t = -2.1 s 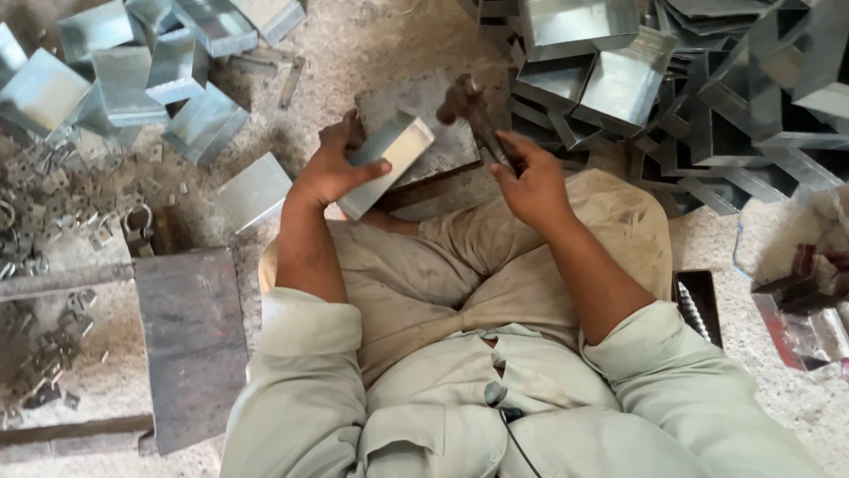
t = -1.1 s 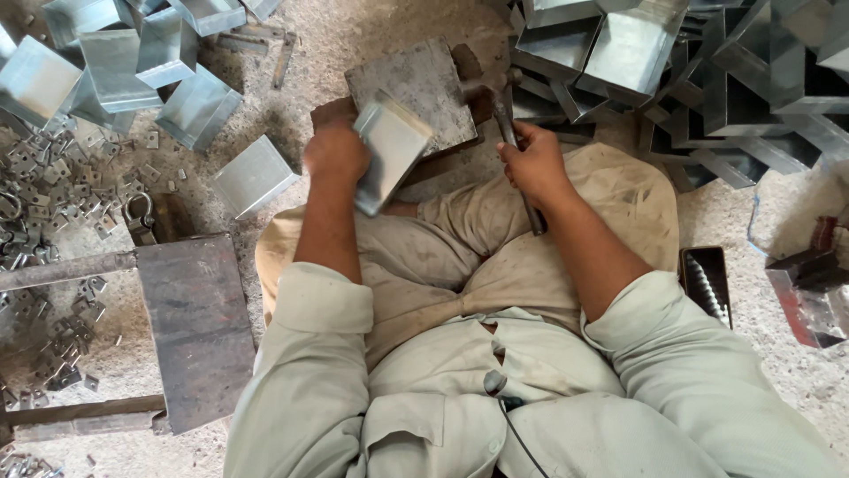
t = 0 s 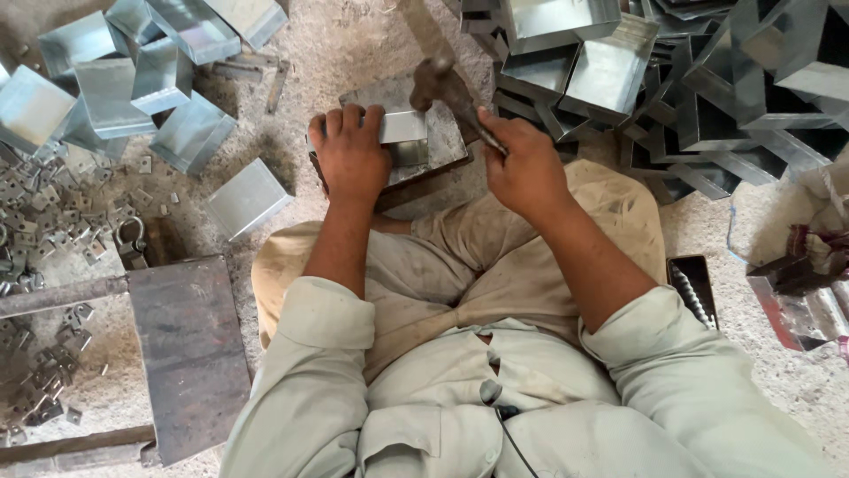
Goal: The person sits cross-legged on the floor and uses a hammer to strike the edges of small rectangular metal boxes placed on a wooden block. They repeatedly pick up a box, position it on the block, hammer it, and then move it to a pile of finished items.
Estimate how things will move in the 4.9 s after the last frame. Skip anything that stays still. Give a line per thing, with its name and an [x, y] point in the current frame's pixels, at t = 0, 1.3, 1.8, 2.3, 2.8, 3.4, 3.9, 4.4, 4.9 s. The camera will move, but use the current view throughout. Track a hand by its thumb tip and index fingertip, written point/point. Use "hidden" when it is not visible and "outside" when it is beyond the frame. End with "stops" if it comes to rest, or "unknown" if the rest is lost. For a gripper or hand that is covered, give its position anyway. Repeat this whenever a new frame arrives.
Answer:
metal hammer: [467, 114] [487, 155] [498, 129] [526, 109] [626, 51] [506, 134] [451, 128] [477, 165] [463, 163]
shallow rectangular metal box: [391, 139] [389, 135] [393, 153] [375, 170] [390, 107] [391, 115] [367, 164] [213, 114] [269, 95]
left hand: [373, 136]/[377, 113] [401, 149]/[364, 105] [404, 189]/[358, 106] [378, 156]/[348, 128] [419, 168]/[342, 79] [406, 167]/[336, 83] [358, 156]/[358, 146] [263, 121]/[217, 120] [323, 124]/[306, 117]
right hand: [487, 143]/[483, 106] [486, 176]/[490, 151] [503, 164]/[511, 129] [513, 150]/[533, 132] [592, 123]/[633, 84] [517, 171]/[527, 136] [467, 154]/[473, 123] [473, 187]/[481, 150] [468, 162]/[474, 138]

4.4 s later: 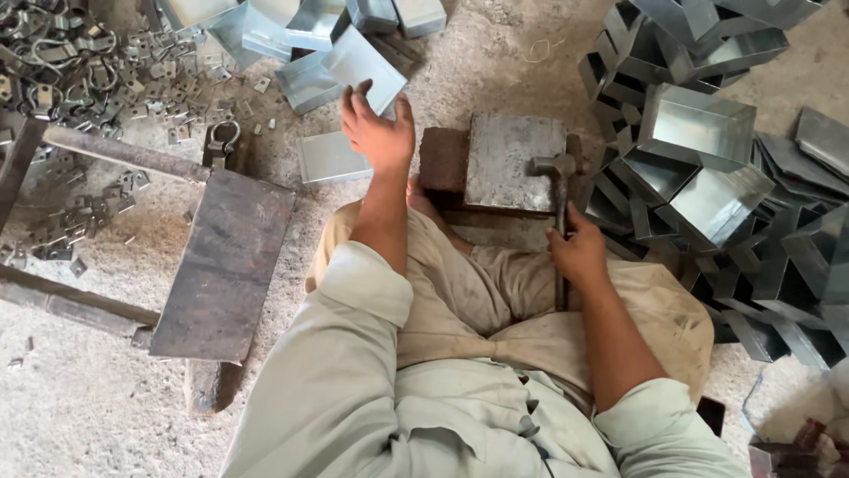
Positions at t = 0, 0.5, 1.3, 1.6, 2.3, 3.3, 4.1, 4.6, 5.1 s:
metal hammer: [561, 212] [550, 206] [541, 206] [541, 206] [553, 209] [627, 155] [603, 170] [681, 182] [581, 122]
shallow rectangular metal box: [363, 72] [417, 85] stops
shallow rectangular metal box: [698, 127] [698, 127] [700, 117] [666, 114] [525, 120] [566, 144] [554, 149] [574, 162] [564, 157]
left hand: [401, 96]/[364, 78] [441, 121]/[430, 109] [453, 134]/[444, 125] [459, 120]/[454, 128] [453, 121]/[463, 89] [511, 140]/[523, 131] [507, 139]/[517, 130] [517, 142]/[520, 132] [527, 141]/[524, 133]
right hand: [549, 230]/[568, 201] [555, 207]/[568, 188] [625, 162]/[629, 154] [614, 170]/[614, 162] [548, 197]/[571, 167] [613, 189]/[640, 146] [593, 201]/[611, 165] [657, 218]/[692, 185] [576, 157]/[590, 113]

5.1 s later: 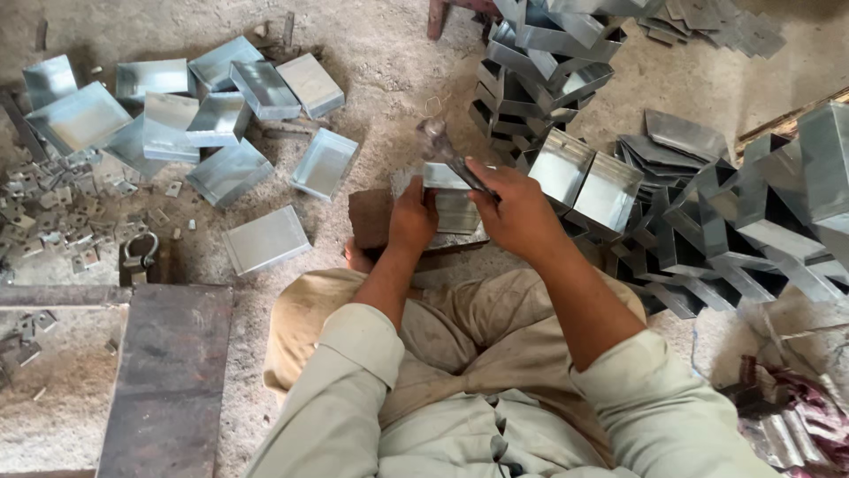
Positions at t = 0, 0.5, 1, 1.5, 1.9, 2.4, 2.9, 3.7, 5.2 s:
metal hammer: [460, 166] [532, 175] [516, 205] [499, 214] [516, 214] [746, 224] [589, 195] [524, 194] [528, 235]
shallow rectangular metal box: [454, 197] [460, 200] [436, 198] [436, 200] [446, 189] [445, 174] [450, 174] [447, 165] [392, 217]
left hand: [433, 190]/[428, 184] [426, 192]/[435, 170] [429, 197]/[441, 179] [438, 208]/[410, 172] [446, 231]/[419, 152] [459, 222]/[412, 149] [460, 222]/[416, 147] [455, 214]/[409, 145] [373, 226]/[343, 208]
right hand: [468, 194]/[465, 157] [518, 202]/[547, 161] [517, 230]/[520, 190] [504, 240]/[503, 208] [512, 232]/[520, 198] [676, 212]/[682, 202] [560, 225]/[588, 184] [522, 219]/[535, 184] [512, 232]/[518, 210]

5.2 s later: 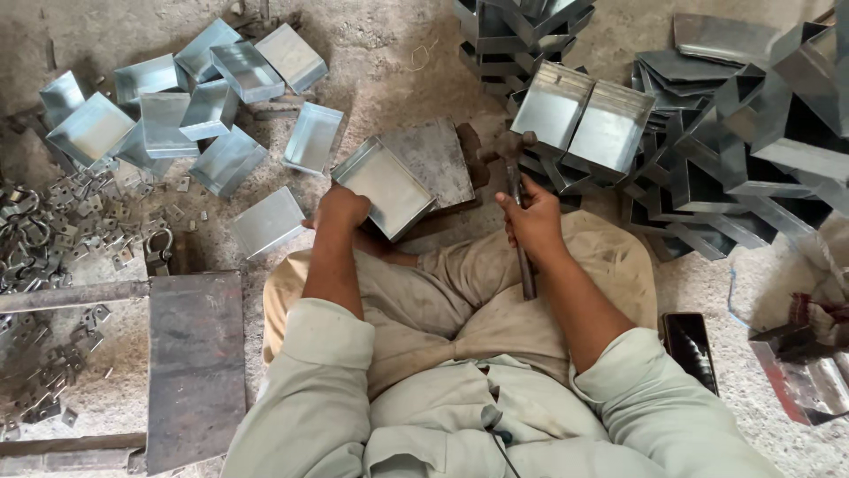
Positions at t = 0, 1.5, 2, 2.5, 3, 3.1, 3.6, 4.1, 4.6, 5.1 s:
metal hammer: [516, 197] [653, 100] [444, 105] [534, 97] [411, 150] [428, 148] [438, 161] [589, 112] [499, 146] [489, 172]
shallow rectangular metal box: [385, 187] [458, 163] [456, 161] [441, 155] [445, 164] [443, 159] [442, 160] [404, 175] [402, 171] [405, 180]
left hand: [365, 198]/[335, 182] [427, 164]/[417, 147] [428, 157]/[422, 146] [401, 159]/[398, 140] [414, 165]/[404, 147] [416, 166]/[405, 146] [413, 162]/[406, 146] [400, 164]/[410, 159] [398, 161]/[410, 153] [402, 164]/[389, 140]
right hand: [497, 195]/[506, 170] [628, 107]/[706, 41] [444, 143]/[446, 95] [516, 131]/[549, 77] [427, 169]/[418, 133] [431, 171]/[428, 135] [444, 181]/[447, 145] [545, 151]/[573, 117] [490, 171]/[508, 136] [483, 189]/[487, 164]

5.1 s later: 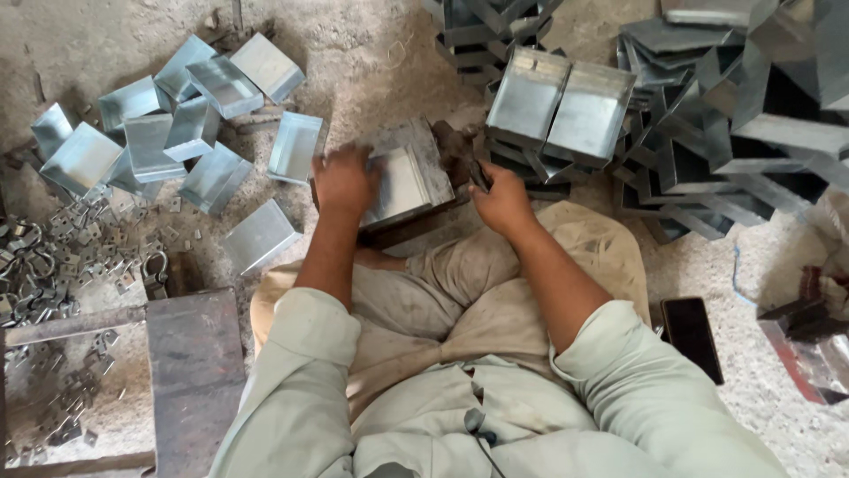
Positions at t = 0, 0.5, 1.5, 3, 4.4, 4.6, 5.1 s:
metal hammer: [475, 170] [467, 159] [440, 170] [449, 177] [472, 181] [454, 171] [429, 182]
shallow rectangular metal box: [391, 185] [410, 179] [400, 138] [413, 147] [381, 181] stops
left hand: [386, 168]/[371, 146] [407, 229]/[381, 152] [430, 187]/[353, 123] [435, 193]/[363, 129] [383, 226]/[354, 156] stops
right hand: [470, 188]/[472, 162] [462, 175]/[469, 146] [471, 187]/[467, 149] [455, 190]/[460, 152] [461, 185]/[461, 163] [454, 189]/[461, 160] [437, 203]/[441, 174]

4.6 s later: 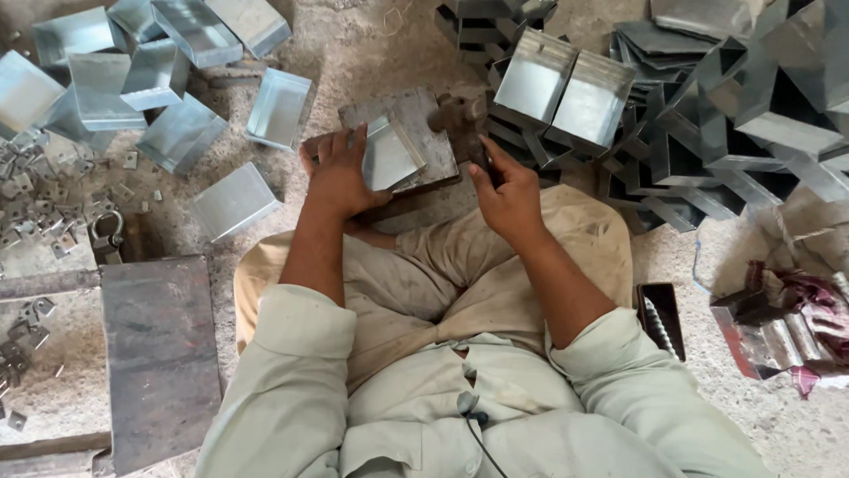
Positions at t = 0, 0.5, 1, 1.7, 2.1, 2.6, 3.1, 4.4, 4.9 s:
metal hammer: [475, 149] [451, 158] [471, 193] [455, 202] [455, 202] [459, 215] [462, 214] [456, 159] [473, 208]
shallow rectangular metal box: [387, 154] [385, 155] [375, 153] [72, 10] stops
shallow rectangular metal box: [535, 77] [535, 77] [535, 77] [535, 77] [535, 84] [398, 195] [362, 166] [372, 162] [379, 164]
left hand: [388, 201]/[364, 124] [384, 203]/[363, 124] [377, 205]/[350, 128] [326, 131]/[297, 109] [350, 161]/[338, 142] [371, 185]/[367, 174] [336, 159]/[348, 134] [370, 159]/[374, 151] [369, 158]/[376, 135]
right hand: [471, 168]/[480, 138] [453, 181]/[460, 151] [456, 184]/[463, 160] [527, 128]/[549, 100] [517, 140]/[517, 122] [449, 217]/[455, 184] [448, 210]/[456, 184] [463, 182]/[463, 142] [464, 214]/[465, 189]

